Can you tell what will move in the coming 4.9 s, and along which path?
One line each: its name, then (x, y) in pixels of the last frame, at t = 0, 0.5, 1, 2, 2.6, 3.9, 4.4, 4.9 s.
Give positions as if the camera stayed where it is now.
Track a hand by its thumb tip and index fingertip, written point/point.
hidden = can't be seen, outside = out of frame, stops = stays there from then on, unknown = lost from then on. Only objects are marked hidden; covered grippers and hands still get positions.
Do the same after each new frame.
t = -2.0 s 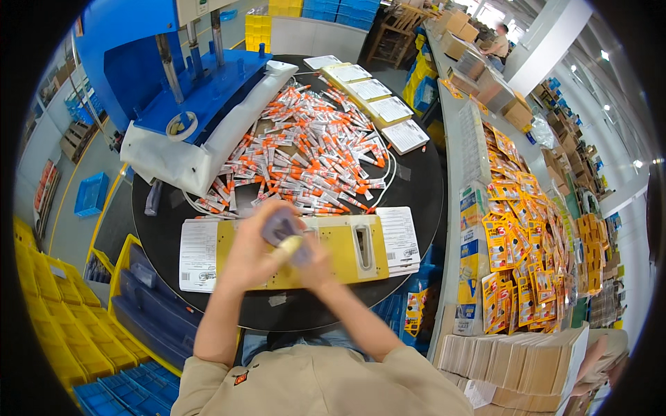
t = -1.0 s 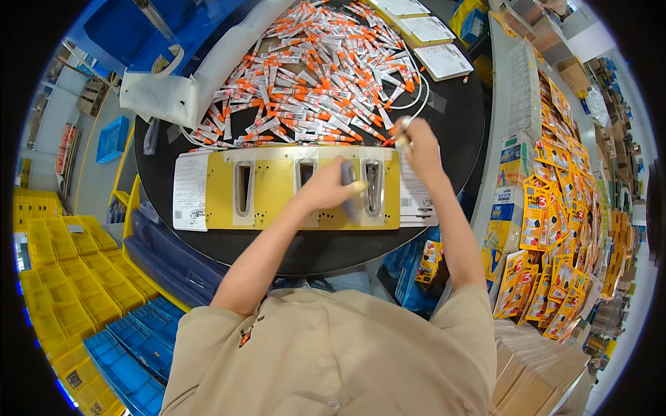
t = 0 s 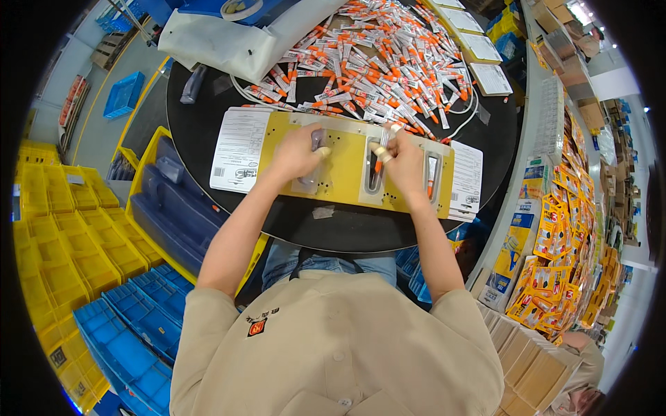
stack of clear plastic blisters: hidden hidden hidden hidden hidden (418, 99) (271, 98) (436, 192)
orange-capped glue tube: (381, 153) (373, 167) (373, 167) hidden hidden hidden hidden hidden
white printed backing card: (466, 180) (464, 181) (470, 177) (415, 185) (390, 189) hidden hidden hidden
white printed backing card: hidden hidden (468, 181) (355, 176) (332, 165) hidden hidden hidden
white printed backing card: (238, 150) (238, 150) (238, 150) (289, 162) (269, 151) hidden hidden hidden
sealed glue blister pack: hidden hidden hidden hidden hidden (415, 192) (350, 172) (560, 193)
sealed glue blister pack: hidden hidden hidden hidden hidden (359, 180) (369, 167) (562, 195)
sealed glue blister pack: hidden hidden hidden hidden hidden (297, 165) (297, 165) (560, 191)
left hand: (336, 156)/(322, 138) (304, 112)/(302, 103) (316, 130)/(309, 120) (283, 168)/(270, 136) (343, 194)/(344, 162) (412, 107)/(414, 87) (295, 89)/(285, 71) (439, 194)/(437, 179)
right hand: (378, 142)/(391, 124) (472, 169)/(487, 165) (481, 176)/(491, 169) (424, 186)/(434, 168) (485, 196)/(480, 205) (421, 236)/(437, 239) (358, 204)/(352, 182) (548, 208)/(551, 210)

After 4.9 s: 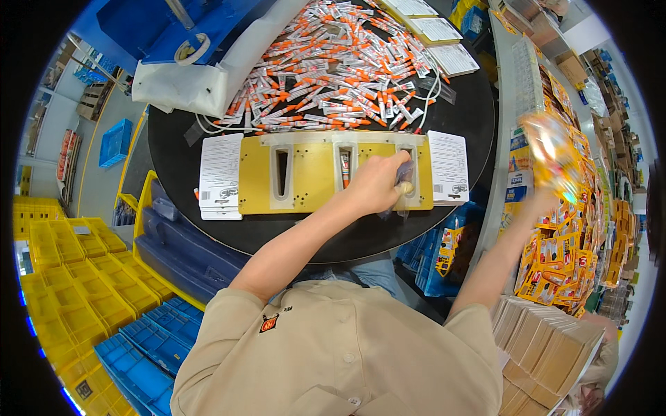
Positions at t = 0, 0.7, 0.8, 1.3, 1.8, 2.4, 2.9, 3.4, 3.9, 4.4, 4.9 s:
stack of clear plastic blisters: (402, 185) (367, 173) (349, 170) (343, 169) (286, 176) (282, 173) (282, 173) (282, 173) (282, 173) hidden hidden
orange-capped glue tube: hidden (399, 87) (401, 117) (408, 171) (408, 171) (408, 171) (408, 171) (408, 171) (408, 171) hidden hidden
orange-capped glue tube: hidden hidden hidden (406, 114) (344, 174) (347, 170) (347, 170) (347, 170) hidden hidden hidden
orange-capped glue tube: hidden hidden hidden hidden hidden hidden (284, 117) (288, 171) (285, 169) hidden hidden
white printed backing card: (448, 166) (448, 166) (448, 166) (448, 166) (448, 166) (445, 162) (448, 162) (449, 166) (344, 173) (387, 180) (246, 184)
white printed backing card: hidden hidden hidden hidden hidden hidden hidden (454, 167) (321, 184) (323, 183) (326, 181)
white printed backing card: (221, 174) (221, 174) (221, 174) (221, 174) (221, 174) (221, 174) (221, 174) (221, 174) (217, 158) (264, 183) (185, 121)
left hand: (409, 186)/(404, 171) (377, 173)/(368, 160) (361, 169)/(353, 158) (362, 170)/(334, 158) (302, 167)/(291, 159) (266, 140)/(254, 137) (273, 129)/(277, 122) (279, 178)/(289, 169) (196, 158)/(190, 157) (275, 211)/(277, 169) (333, 202)/(337, 166)
right hand: (540, 175)/(544, 176) (401, 92)/(401, 86) (406, 123)/(405, 114) (411, 127)/(409, 120) (360, 178)/(343, 170) (449, 152)/(466, 140) (461, 162)/(470, 155) (465, 160)/(478, 161) (369, 162)/(381, 153) (400, 183)/(405, 158) (486, 160)/(481, 172)

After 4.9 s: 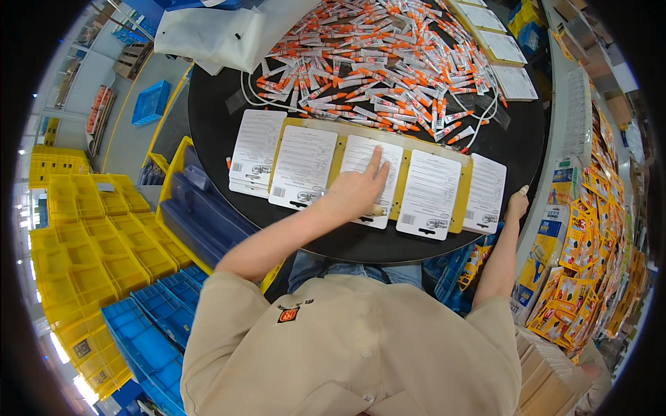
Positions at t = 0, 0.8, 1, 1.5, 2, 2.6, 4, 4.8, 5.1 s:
stack of clear plastic blisters: hidden hidden hidden hidden hidden hidden (243, 168) (456, 196) (454, 186)
white printed backing card: (368, 179) (261, 119) (260, 117) (260, 122) (254, 125) (254, 124) hidden hidden hidden
sealed glue blister pack: hidden hidden hidden hidden hidden hidden (456, 183) (620, 275) hidden
sealed glue blister pack: hidden hidden hidden hidden hidden hidden (389, 177) (620, 275) hidden
sealed glue blister pack: hidden hidden hidden hidden hidden hidden (322, 167) (620, 275) hidden
left hand: (372, 202)/(382, 167) (254, 117)/(248, 95) (254, 113)/(245, 96) (251, 107)/(246, 96) (331, 187)/(326, 171) (268, 133)/(275, 106) (235, 144)/(238, 141) (460, 198)/(462, 183) (464, 188)/(456, 173)
right hand: (526, 185)/(518, 195) (416, 249)/(407, 245) (415, 249)/(404, 251) (429, 266)/(425, 271) (517, 218)/(512, 213) (526, 189)/(516, 199) (432, 220)/(435, 196) (597, 269)/(598, 281) (578, 156)/(578, 149)

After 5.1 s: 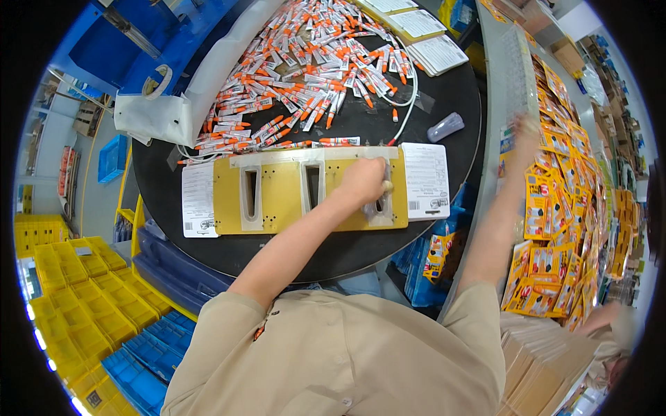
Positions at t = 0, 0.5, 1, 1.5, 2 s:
stack of clear plastic blisters: (379, 187) (377, 187) (314, 188) (260, 190) (259, 194)
orange-capped glue tube: hidden (398, 75) (381, 186) stops
orange-capped glue tube: hidden hidden (367, 103) (329, 166) (321, 189)
left hand: (389, 187)/(378, 174) (393, 184)/(364, 164) (327, 184)/(307, 174) (270, 181)/(256, 178) (259, 131)/(250, 120)
right hand: (521, 117)/(520, 109) (383, 76)/(398, 56) (365, 124)/(365, 114) (327, 151)/(327, 139) (414, 160)/(423, 147)

